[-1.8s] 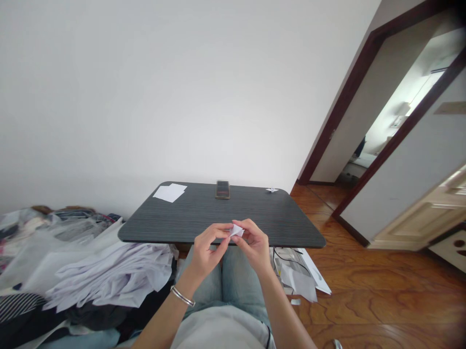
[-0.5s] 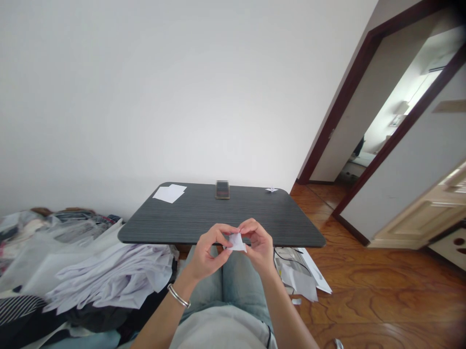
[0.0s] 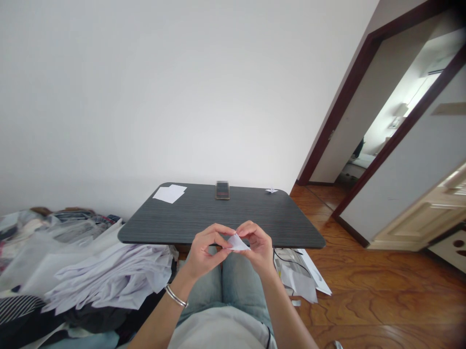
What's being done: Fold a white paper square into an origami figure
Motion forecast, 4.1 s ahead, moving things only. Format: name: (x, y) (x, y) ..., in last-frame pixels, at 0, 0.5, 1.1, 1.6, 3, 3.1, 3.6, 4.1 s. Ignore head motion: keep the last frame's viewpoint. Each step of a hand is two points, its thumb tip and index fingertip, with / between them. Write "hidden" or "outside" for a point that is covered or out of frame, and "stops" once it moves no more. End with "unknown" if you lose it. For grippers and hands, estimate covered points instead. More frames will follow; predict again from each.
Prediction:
folded white origami paper: (237, 243) (237, 239) (235, 232) (234, 232) (234, 236) (233, 237) (233, 240) (234, 243)
left hand: (230, 248)/(229, 251) (229, 245)/(229, 249) (232, 231)/(231, 238) (231, 228)/(227, 223) (233, 228)/(232, 233) (233, 228)/(232, 231) (235, 227)/(234, 231) (237, 227)/(234, 232)
right hand: (233, 249)/(239, 239) (238, 242)/(238, 245) (237, 233)/(239, 238) (238, 230)/(240, 232) (236, 228)/(237, 232) (236, 229)/(236, 233) (237, 227)/(237, 234) (238, 226)/(238, 233)

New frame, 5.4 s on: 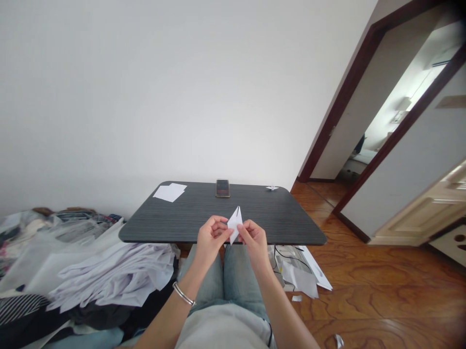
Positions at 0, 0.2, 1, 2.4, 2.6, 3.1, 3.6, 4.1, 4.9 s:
folded white origami paper: (235, 223) (236, 222) (234, 220) (245, 221) stops
left hand: (235, 229)/(227, 222) (237, 233)/(229, 222) (233, 222)/(230, 217) (235, 228)/(232, 229) (235, 226)/(232, 228) (236, 228)/(233, 231) (228, 223)/(231, 224) (236, 232)/(234, 230) (242, 233)/(239, 234)
right hand: (238, 224)/(241, 235) (240, 222)/(243, 234) (237, 224)/(240, 232) (246, 219)/(244, 222) (245, 220)/(244, 224) (244, 220)/(243, 223) (245, 219)/(243, 219) (241, 219)/(241, 225) (245, 220)/(248, 231)

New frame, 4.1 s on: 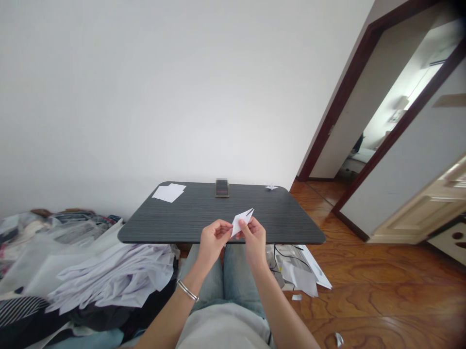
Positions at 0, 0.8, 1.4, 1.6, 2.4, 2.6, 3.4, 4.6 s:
folded white origami paper: (240, 222) (244, 220) (241, 220) (240, 219) (238, 222) (237, 222) (236, 221) (230, 219)
left hand: (235, 232)/(233, 230) (241, 233)/(238, 234) (242, 231)/(238, 235) (241, 229)/(239, 239) (236, 228)/(237, 239) (237, 228)/(238, 240) (233, 229)/(229, 248) (231, 221)/(229, 231)

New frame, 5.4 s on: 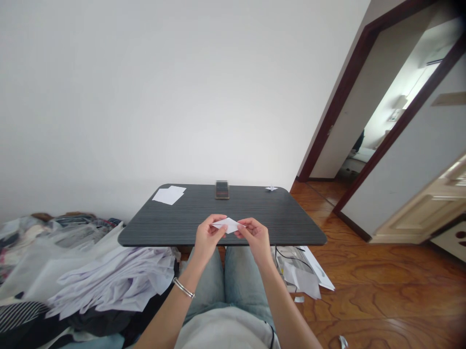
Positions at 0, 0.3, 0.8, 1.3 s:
left hand: (229, 226)/(225, 220) (229, 225)/(225, 231) (227, 224)/(225, 224) (227, 218)/(224, 220)
right hand: (238, 225)/(238, 224) (236, 225)/(236, 224) (234, 223)/(235, 223) (235, 214)/(234, 219)

